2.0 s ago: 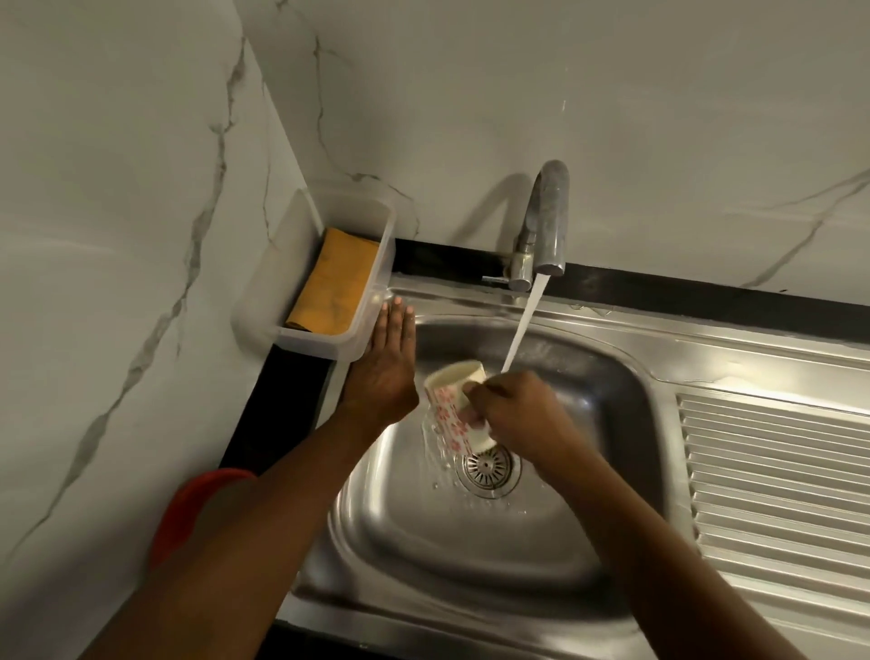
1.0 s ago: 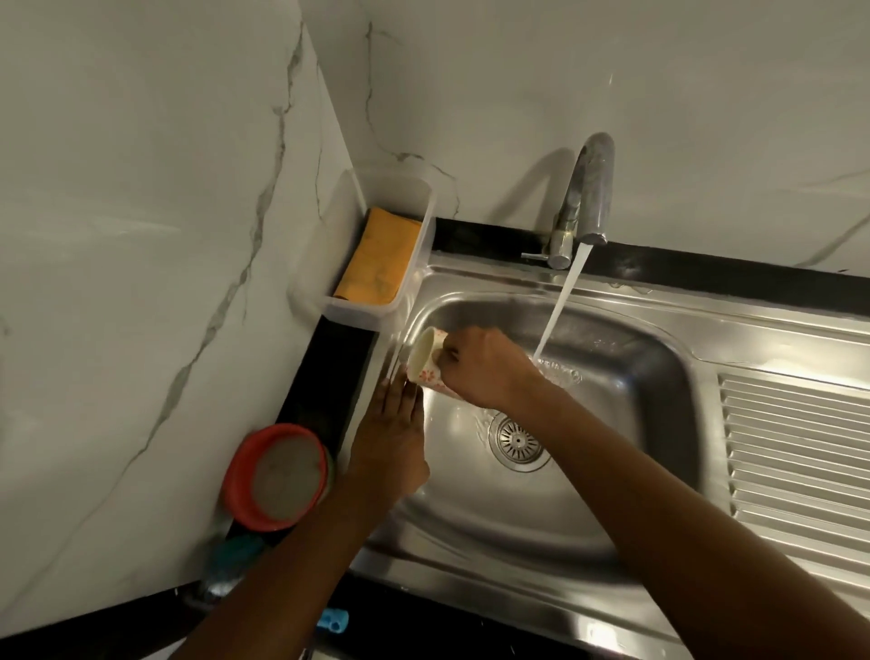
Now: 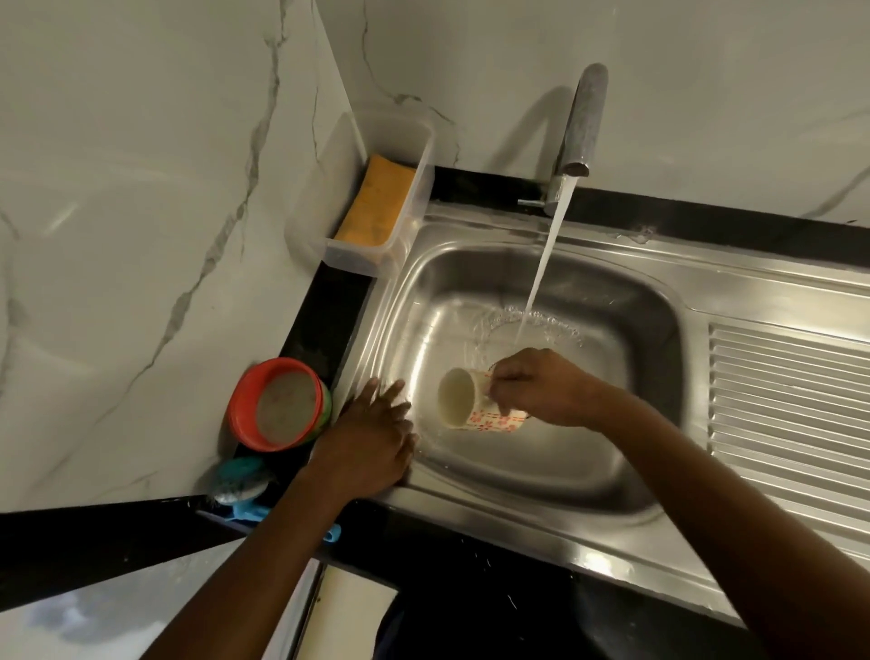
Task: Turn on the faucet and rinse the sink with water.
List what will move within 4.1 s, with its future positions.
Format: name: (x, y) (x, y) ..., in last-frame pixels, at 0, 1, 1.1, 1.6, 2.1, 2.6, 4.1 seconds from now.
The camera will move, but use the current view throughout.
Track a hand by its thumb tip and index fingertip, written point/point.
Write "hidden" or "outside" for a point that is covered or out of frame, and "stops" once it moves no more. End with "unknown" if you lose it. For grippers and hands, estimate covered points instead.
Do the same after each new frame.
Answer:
white mug with red flowers: (476, 401) (599, 372) (587, 350) (542, 285) (551, 273) (552, 302) (579, 414)
left hand: (415, 438)/(412, 418) (558, 479)/(546, 489) (537, 450)/(537, 451) (481, 380)/(489, 383) (478, 368)/(486, 375) (465, 371)/(473, 376) (493, 380)/(505, 376)
right hand: (492, 389)/(498, 412) (616, 368)/(638, 377) (608, 347)/(624, 372) (568, 280)/(560, 293) (580, 269)/(570, 289) (580, 301)/(571, 322) (606, 410)/(589, 419)

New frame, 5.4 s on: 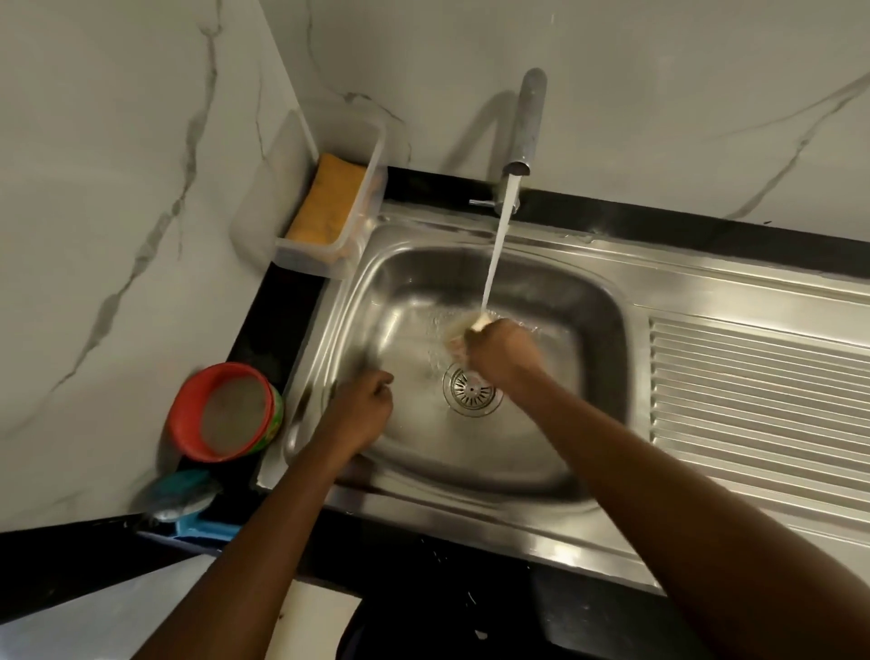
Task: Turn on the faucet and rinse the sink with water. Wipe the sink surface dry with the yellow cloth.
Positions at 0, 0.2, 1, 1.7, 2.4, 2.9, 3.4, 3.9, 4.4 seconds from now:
white mug with red flowers: (468, 337) (420, 393) (510, 363) (520, 337) (388, 283) (286, 300) (282, 304) (301, 303) (306, 316)
yellow cloth: (328, 201) (328, 201) (328, 201) (328, 201) (328, 201) (328, 201) (328, 201) (328, 201) (327, 225)
left hand: (381, 389)/(392, 377) (369, 387)/(377, 366) (474, 216)/(482, 201) (497, 203)/(512, 183) (314, 260)/(326, 251) (187, 297)/(198, 277) (194, 300)/(204, 279) (223, 261)/(233, 242) (241, 269)/(248, 246)
right hand: (470, 338)/(477, 353) (426, 387)/(442, 399) (539, 358)/(529, 386) (558, 337)/(542, 367) (403, 285)/(397, 319) (286, 300)/(282, 324) (277, 308)/(273, 325) (265, 191)/(266, 197) (320, 208)/(290, 207)

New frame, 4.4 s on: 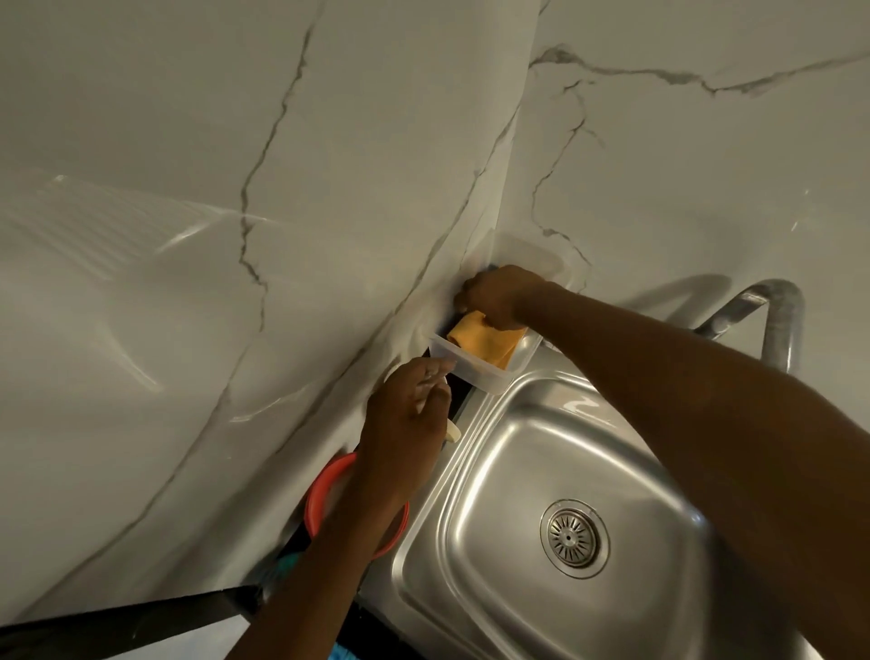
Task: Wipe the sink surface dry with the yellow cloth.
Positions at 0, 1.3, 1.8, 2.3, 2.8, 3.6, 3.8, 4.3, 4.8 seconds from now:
white mug with red flowers: (438, 412) (413, 397) stops
yellow cloth: (488, 335) (578, 356) (600, 365) (743, 434) (717, 406) outside outside outside outside
left hand: (436, 381)/(449, 360) (552, 445)/(571, 433) (577, 446)/(598, 435) (625, 466)/(646, 454) (673, 495)/(699, 487) (855, 584)/outside outside outside outside
right hand: (487, 318)/(458, 307) (599, 362)/(630, 327) (582, 392)/(594, 349) (725, 458)/(747, 412) (687, 420)/(707, 380) outside outside outside outside

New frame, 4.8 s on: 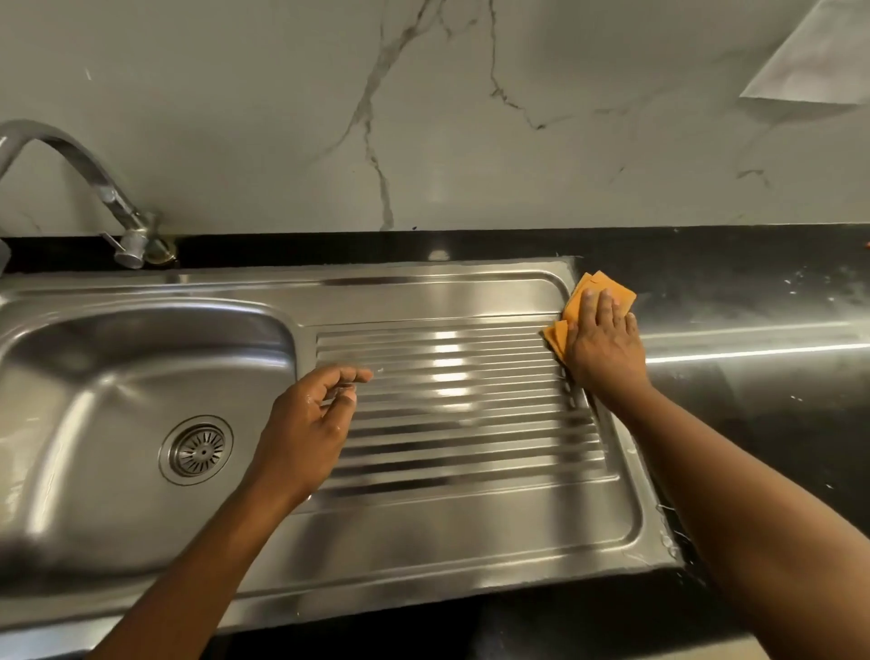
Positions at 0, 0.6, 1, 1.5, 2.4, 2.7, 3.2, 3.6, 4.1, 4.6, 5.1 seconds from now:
yellow cloth: (589, 314) (629, 431) (660, 538) (542, 604) outside outside outside (215, 608) (388, 574) (426, 452) (450, 435)
left hand: (349, 389)/(371, 373) (404, 441)/(430, 426) (388, 480)/(416, 469) (227, 535)/(256, 523) outside outside outside outside/(22, 567) (115, 565)/(134, 548) (231, 504)/(260, 483) (300, 449)/(323, 434)
right hand: (561, 332)/(593, 295) (617, 443)/(644, 400) (642, 557)/(672, 503) (517, 622)/(556, 560) outside/(69, 645) outside outside (200, 637)/(207, 566) (377, 597)/(370, 533) (468, 453)/(444, 425) (451, 416)/(451, 372)

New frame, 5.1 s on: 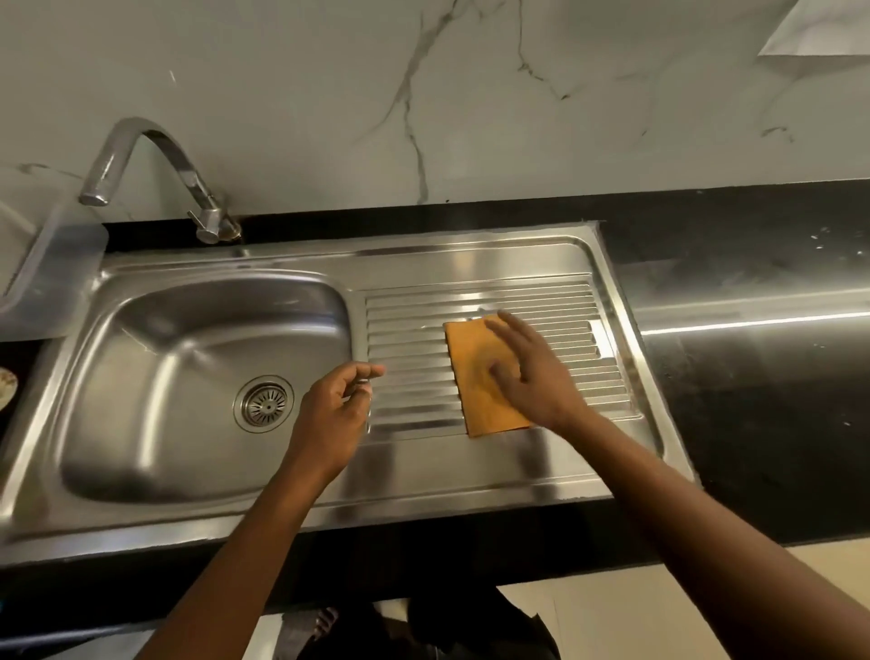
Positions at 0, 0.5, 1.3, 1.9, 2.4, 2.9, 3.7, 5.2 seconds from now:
yellow cloth: (488, 376) (408, 364) (570, 336) (382, 320) (516, 284) (580, 312) (588, 430) (312, 287)
left hand: (365, 382)/(383, 369) (339, 386)/(361, 368) (362, 370)/(381, 353) (341, 372)/(360, 354) (359, 380)/(377, 360) (368, 385)/(387, 366) (382, 366)/(402, 352) (150, 404)/(163, 385)
right hand: (489, 358)/(487, 322) (372, 376)/(390, 333) (543, 331)/(567, 297) (355, 334)/(363, 296) (497, 280)/(505, 249) (564, 309)/(580, 275) (559, 425)/(584, 402) (294, 309)/(297, 254)

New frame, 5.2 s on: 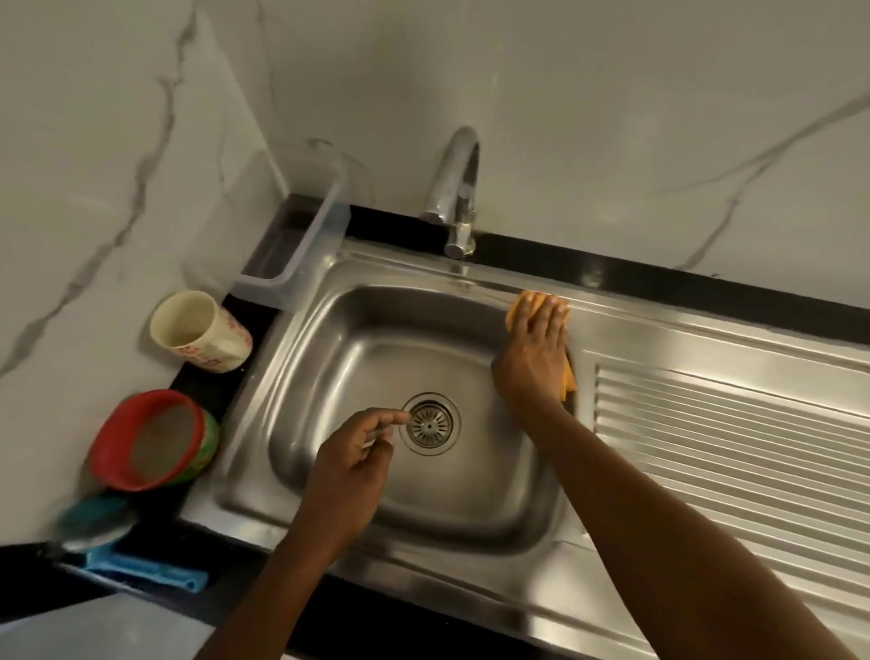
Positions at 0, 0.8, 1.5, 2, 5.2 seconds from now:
yellow cloth: (538, 333) (308, 336) (310, 505) (363, 349) (418, 338)
left hand: (389, 433)/(410, 419) (266, 466)/(287, 444) (232, 463)/(245, 432) (246, 445)/(259, 418) (340, 461)/(354, 430)
right hand: (509, 350)/(536, 294) (330, 378)/(295, 317) (342, 519)/(318, 508) (380, 312)/(361, 321) (448, 365)/(425, 338)

